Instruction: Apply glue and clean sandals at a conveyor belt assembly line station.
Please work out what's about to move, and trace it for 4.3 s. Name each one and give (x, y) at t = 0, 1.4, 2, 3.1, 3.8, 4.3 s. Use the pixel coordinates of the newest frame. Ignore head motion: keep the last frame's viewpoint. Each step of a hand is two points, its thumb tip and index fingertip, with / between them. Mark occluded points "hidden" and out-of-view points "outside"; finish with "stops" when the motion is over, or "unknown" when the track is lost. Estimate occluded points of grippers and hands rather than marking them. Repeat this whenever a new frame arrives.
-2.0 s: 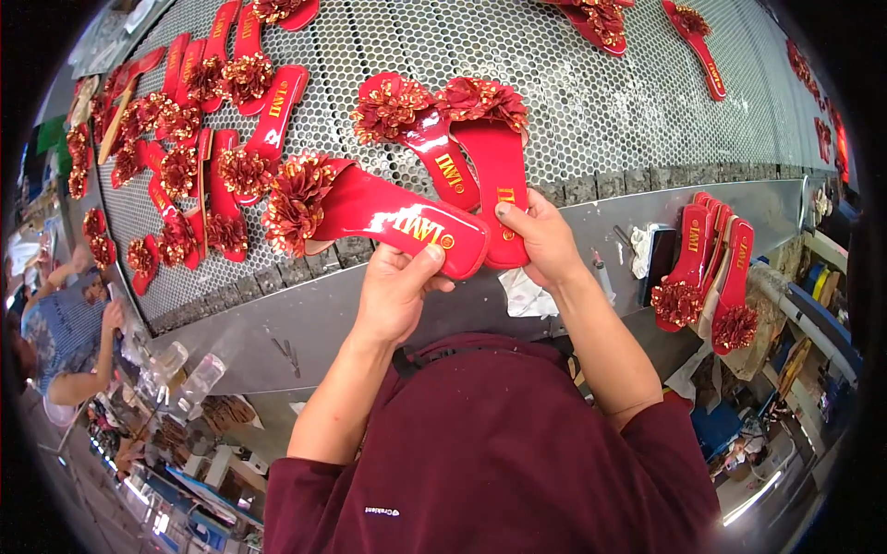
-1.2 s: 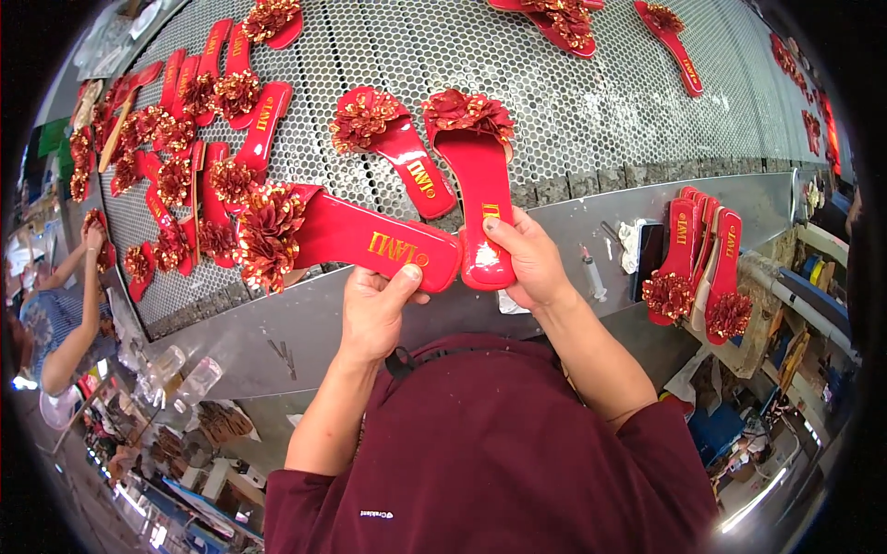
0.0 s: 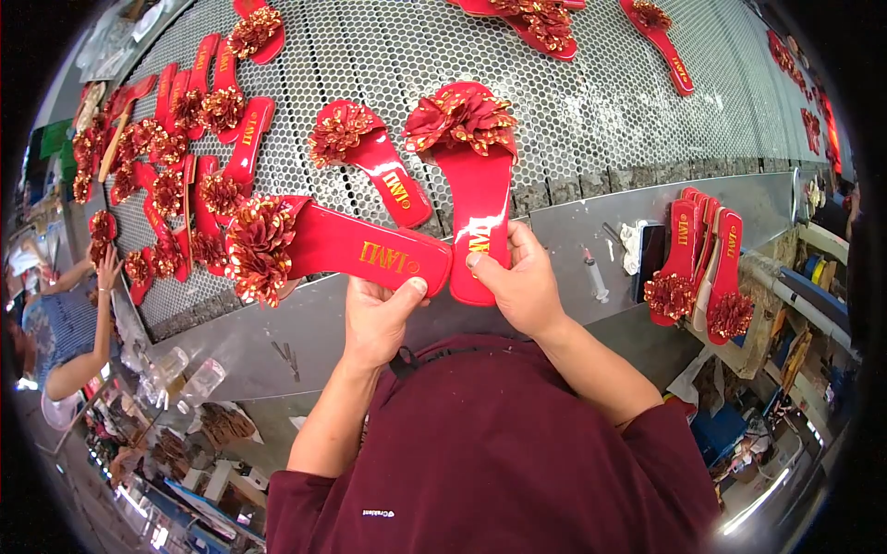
red sandal with flower: (337, 245) (287, 87) stops
red sandal with flower: (474, 187) (349, 29) stops
red sandal with flower: (374, 159) (372, 156) (414, 153) (454, 172) (486, 190) (509, 195)
left hand: (422, 277)/(404, 244) (405, 191)/(381, 190) (429, 196)/(434, 197) (504, 234)/(486, 208) (526, 247)/(505, 225) (545, 257)/(524, 233)
right hand: (473, 252)/(479, 231) (480, 148)/(496, 117) (472, 213)/(462, 184) (532, 249)/(517, 192) (550, 264)/(539, 201) (573, 253)/(553, 213)

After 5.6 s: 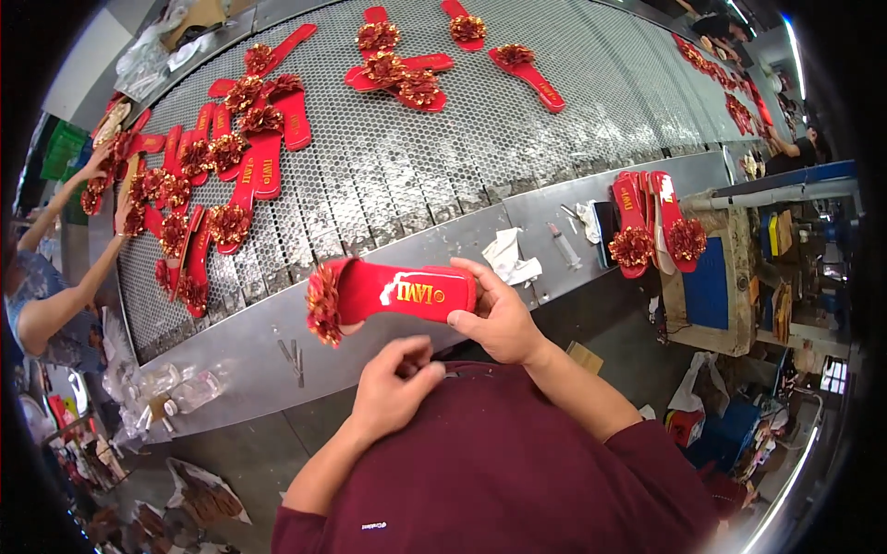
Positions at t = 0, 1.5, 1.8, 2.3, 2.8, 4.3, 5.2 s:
red sandal with flower: (392, 292) (521, 344) (520, 329) (517, 333) (538, 331) (572, 315) (586, 302)
clear glue syringe: (565, 248) (570, 247) (580, 239) (619, 239) (620, 267) (643, 259) (654, 253)
left hand: (433, 366)/(424, 340) (556, 310)/(527, 285) (554, 296)/(524, 277) (549, 284)/(515, 267) (566, 280)/(527, 262) (589, 268)/(555, 251) (603, 258)/(569, 244)
right hand: (451, 319)/(450, 263) (575, 259)/(582, 255) (590, 251)/(580, 239) (645, 256)/(623, 241) (631, 288)/(629, 276) (650, 280)/(650, 272) (659, 274)/(660, 268)

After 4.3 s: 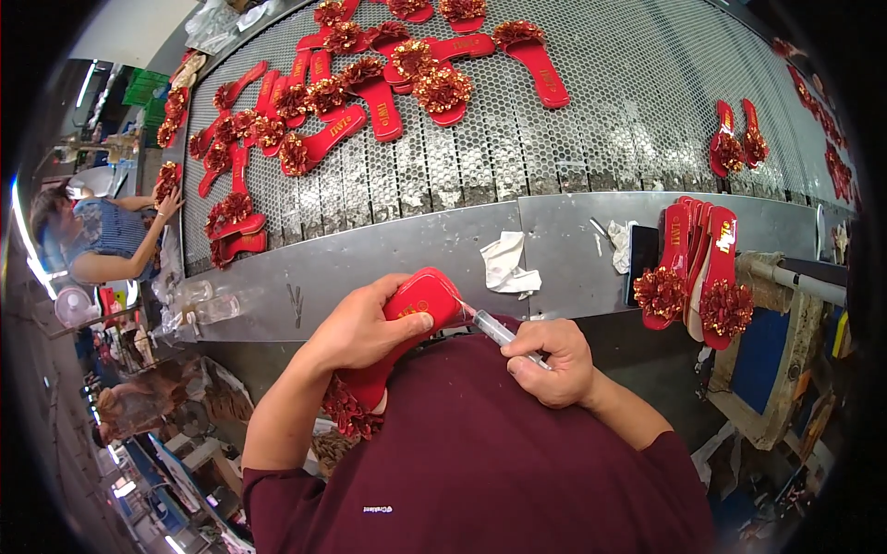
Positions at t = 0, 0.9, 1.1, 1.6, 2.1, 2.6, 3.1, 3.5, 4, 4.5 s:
red sandal with flower: (380, 357) (397, 352) (402, 351) (418, 351) (430, 349) (439, 340) (452, 337) (443, 322) (414, 226) (565, 258)
clear glue syringe: (502, 335) (524, 334) (531, 333) (547, 327) (559, 324) (568, 324) (582, 320) (605, 295) (612, 260) (687, 271)
left hand: (425, 319)/(417, 285) (447, 313)/(434, 282) (451, 310)/(440, 281) (468, 310)/(455, 280) (481, 308)/(467, 277) (489, 299)/(472, 272) (503, 296)/(485, 269) (481, 284)/(469, 262) (396, 151)/(412, 156) (514, 187)/(529, 190)
right hand: (511, 364)/(509, 355) (534, 362)/(533, 356) (541, 362)/(540, 355) (555, 357)/(554, 349) (566, 354)/(566, 345) (577, 353)/(576, 345) (589, 350)/(587, 342) (590, 337)/(591, 317) (601, 292)/(601, 275) (620, 298)/(606, 274)

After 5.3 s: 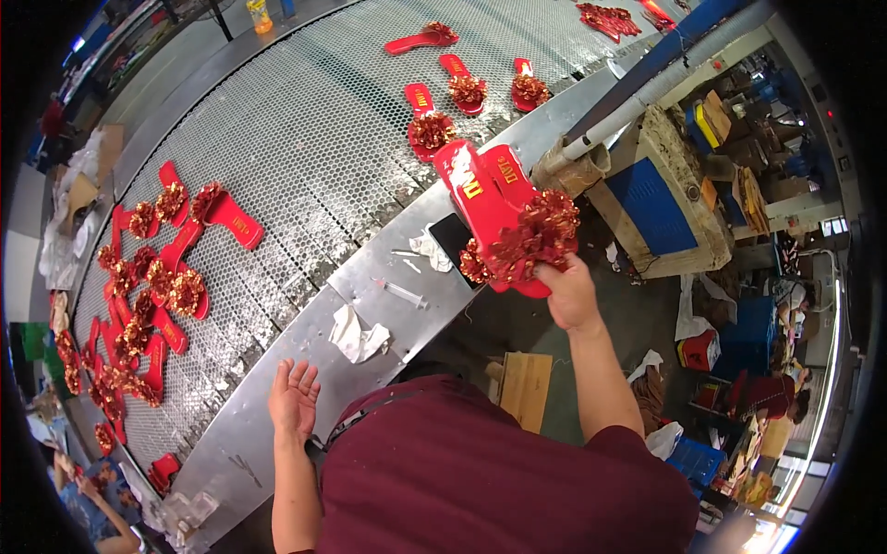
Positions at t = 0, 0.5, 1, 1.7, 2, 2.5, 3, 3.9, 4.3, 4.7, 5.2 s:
red sandal with flower: (496, 219) (482, 235) (552, 177) (575, 182) (601, 162) stops
red sandal with flower: (425, 122) (425, 122) (425, 122) (425, 122) (425, 122) (430, 112) (454, 109) (430, 128) (381, 155) (328, 214) (380, 239)
red sandal with flower: (463, 86) (463, 86) (463, 86) (463, 86) (463, 86) (463, 86) (463, 86) (458, 110) (415, 130) (353, 282) (388, 302)
left hand: (279, 362)/(291, 360) (291, 375)/(302, 374) (299, 373)/(313, 374) (308, 372)/(321, 373) (308, 374)/(322, 375) (305, 382)/(315, 381) (299, 353)/(307, 355) (318, 337)/(327, 339) (322, 331)/(331, 333) (367, 316)/(293, 282) (375, 329)/(345, 291)
right hand: (538, 264)/(535, 238) (516, 273)/(511, 253) (602, 225)/(598, 201) (631, 213)/(617, 209) (575, 272)/(572, 285) (417, 159)/(420, 111) (441, 126)/(447, 101) (419, 133)/(438, 130) (382, 159)/(396, 147) (351, 184)/(316, 204) (408, 200)/(358, 225)

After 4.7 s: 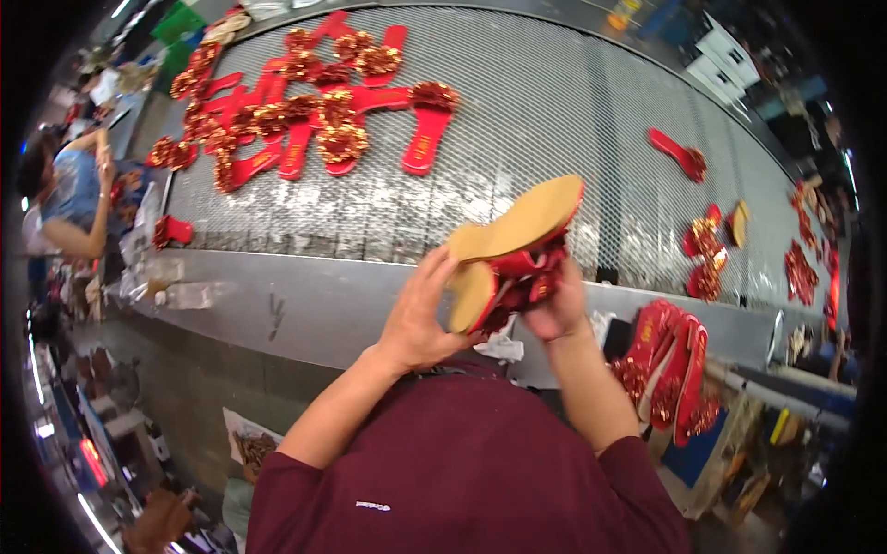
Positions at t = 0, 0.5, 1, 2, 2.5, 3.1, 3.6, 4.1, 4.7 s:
red sandal with flower: (520, 229) (534, 284) (541, 266) (440, 120) stops
red sandal with flower: (488, 294) (497, 332) (505, 301) (457, 123) stops
red sandal with flower: (703, 231) (703, 231) (703, 231) (703, 231) (699, 232) (658, 179) (579, 282) (556, 286) (510, 244)
red sandal with flower: (708, 274) (708, 274) (708, 274) (708, 274) (700, 268) (644, 230) (536, 337) (471, 309) (416, 296)
left hand: (479, 332)/(459, 256) (473, 345)/(488, 304) (477, 316)/(488, 289) (407, 246)/(387, 225) (432, 286)/(419, 260) (450, 286)/(431, 252) (532, 363)/(546, 317) (472, 320)/(475, 288) (398, 261)/(438, 254)
right hand: (566, 239)/(529, 222) (587, 291)/(538, 267) (595, 276)/(558, 251) (663, 224)/(692, 217) (689, 254)/(717, 242) (663, 187)/(654, 180) (598, 300)/(568, 287) (587, 303)/(563, 298) (499, 303)/(514, 263)

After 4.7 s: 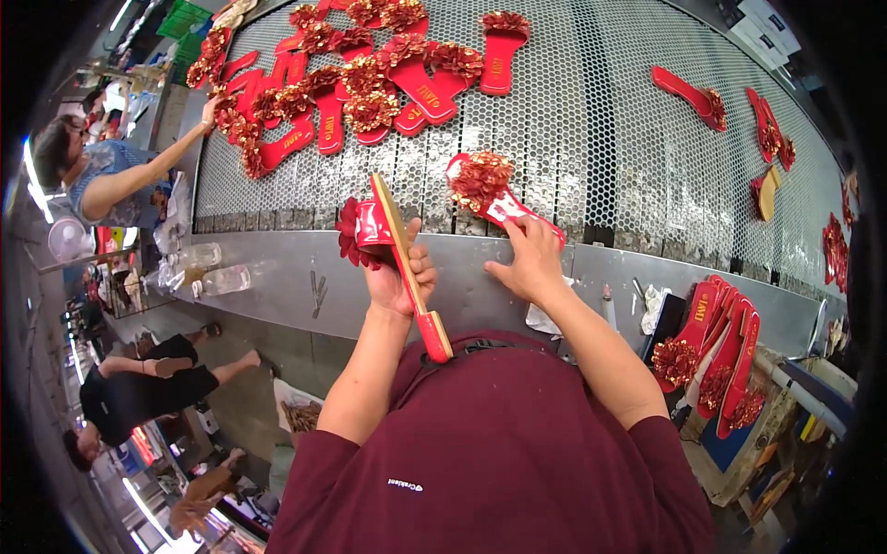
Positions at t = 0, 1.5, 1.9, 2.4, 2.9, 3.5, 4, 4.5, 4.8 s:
red sandal with flower: (504, 202) (548, 231) (554, 89) (501, 53) stops
red sandal with flower: (402, 263) (460, 256) (432, 113) (470, 34) stops
red sandal with flower: (766, 193) (766, 193) (766, 193) (766, 193) (765, 190) (683, 178) (669, 231) (665, 228) (656, 222)
left hand: (377, 230)/(417, 218) (461, 248)/(480, 245) (445, 114)/(429, 104) (479, 228)/(458, 202) unknown
right hand: (492, 266)/(506, 223) (603, 263)/(562, 258) (566, 166)/(589, 131) (674, 175)/(700, 161) (746, 206)/(761, 201) (742, 182)/(726, 174) (698, 200)/(683, 201) (690, 207)/(673, 198) (687, 212)/(669, 199)

